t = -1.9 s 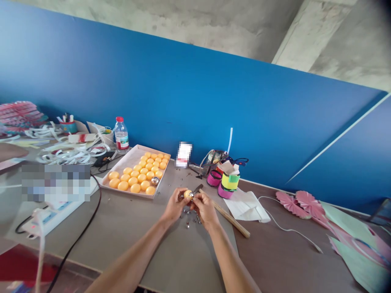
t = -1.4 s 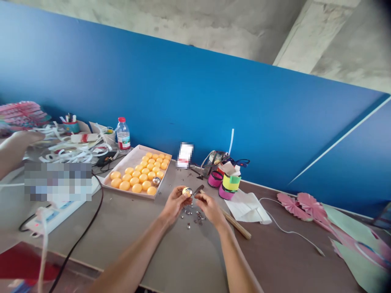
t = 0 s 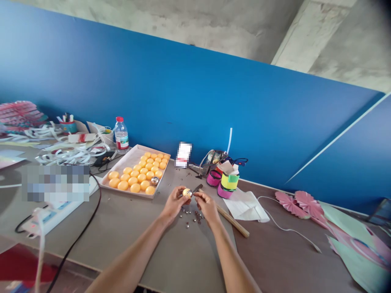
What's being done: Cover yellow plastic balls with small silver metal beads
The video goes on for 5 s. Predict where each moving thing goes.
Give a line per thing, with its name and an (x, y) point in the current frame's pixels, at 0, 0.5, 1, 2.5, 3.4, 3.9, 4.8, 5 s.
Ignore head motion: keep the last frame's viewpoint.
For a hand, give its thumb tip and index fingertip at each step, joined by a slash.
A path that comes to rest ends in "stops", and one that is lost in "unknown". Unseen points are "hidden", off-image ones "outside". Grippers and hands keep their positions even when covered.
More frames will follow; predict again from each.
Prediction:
right hand: (195, 197)/(194, 195) (198, 195)/(198, 194) (194, 197)/(193, 199) (199, 195)/(199, 195) (196, 212)/(191, 208) (198, 204)/(193, 203) (196, 197)/(195, 195) (196, 196)/(196, 196)

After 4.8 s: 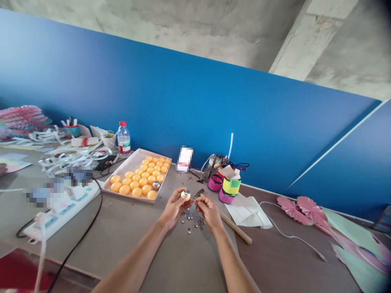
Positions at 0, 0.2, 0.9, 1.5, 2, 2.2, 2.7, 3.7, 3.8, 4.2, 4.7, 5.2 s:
right hand: (197, 201)/(196, 200) (198, 200)/(197, 200) (194, 201)/(192, 203) (194, 201)/(193, 205) (193, 202)/(193, 206) (193, 202)/(194, 206) (199, 199)/(197, 203) (194, 208)/(191, 211) (195, 205)/(192, 207) (193, 204)/(191, 204) stops

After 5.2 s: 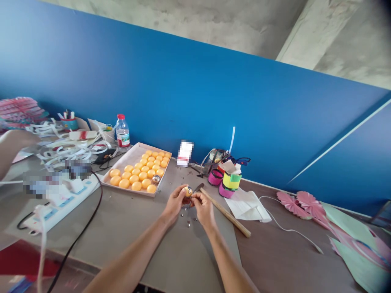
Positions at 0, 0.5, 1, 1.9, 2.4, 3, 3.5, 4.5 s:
right hand: (193, 198)/(191, 198) (193, 197)/(191, 199) (193, 197)/(191, 199) (192, 207)/(189, 202) (194, 206)/(188, 205) (195, 200)/(194, 201) (195, 196)/(196, 197) (191, 198)/(190, 199)

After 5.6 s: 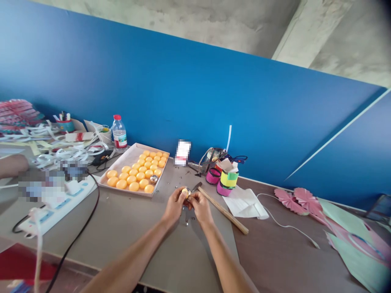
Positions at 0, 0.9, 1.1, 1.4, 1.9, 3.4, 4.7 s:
right hand: (189, 196)/(191, 199) (196, 203)/(191, 205) (196, 198)/(193, 198) (195, 193)/(193, 194) (192, 196)/(192, 196) (198, 203)/(195, 202) (194, 194)/(194, 194)

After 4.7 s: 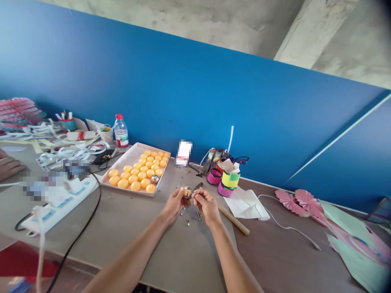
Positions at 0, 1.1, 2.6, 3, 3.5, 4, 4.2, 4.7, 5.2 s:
right hand: (195, 194)/(195, 194) (193, 196)/(197, 197) (196, 195)/(196, 197) (192, 198)/(192, 198) (192, 197)/(192, 199) (191, 197)/(193, 201) (195, 194)/(196, 198) (197, 203)/(195, 198) (198, 205)/(195, 206)

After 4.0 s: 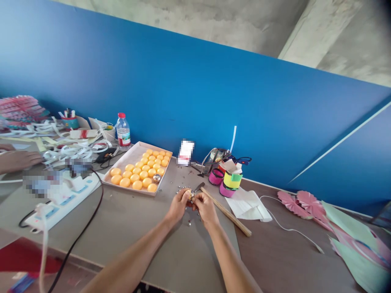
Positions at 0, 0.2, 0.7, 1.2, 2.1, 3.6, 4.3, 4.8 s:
yellow plastic ball with silver beads: (189, 195) (190, 194) (187, 191) (187, 191) (187, 191) (189, 194) (184, 187) (184, 189)
left hand: (191, 191)/(193, 191) (189, 189)/(193, 191) (192, 191)/(192, 190) (190, 190)/(191, 194) (188, 189)/(191, 189) (193, 194)/(194, 190) (183, 186)/(187, 184) (184, 186)/(188, 185)
right hand: (192, 197)/(194, 200) (197, 194)/(198, 198) (198, 203)/(197, 197) (199, 205)/(197, 206) (197, 196)/(198, 196) (193, 196)/(196, 199) (192, 203)/(188, 204) (194, 204)/(190, 205)

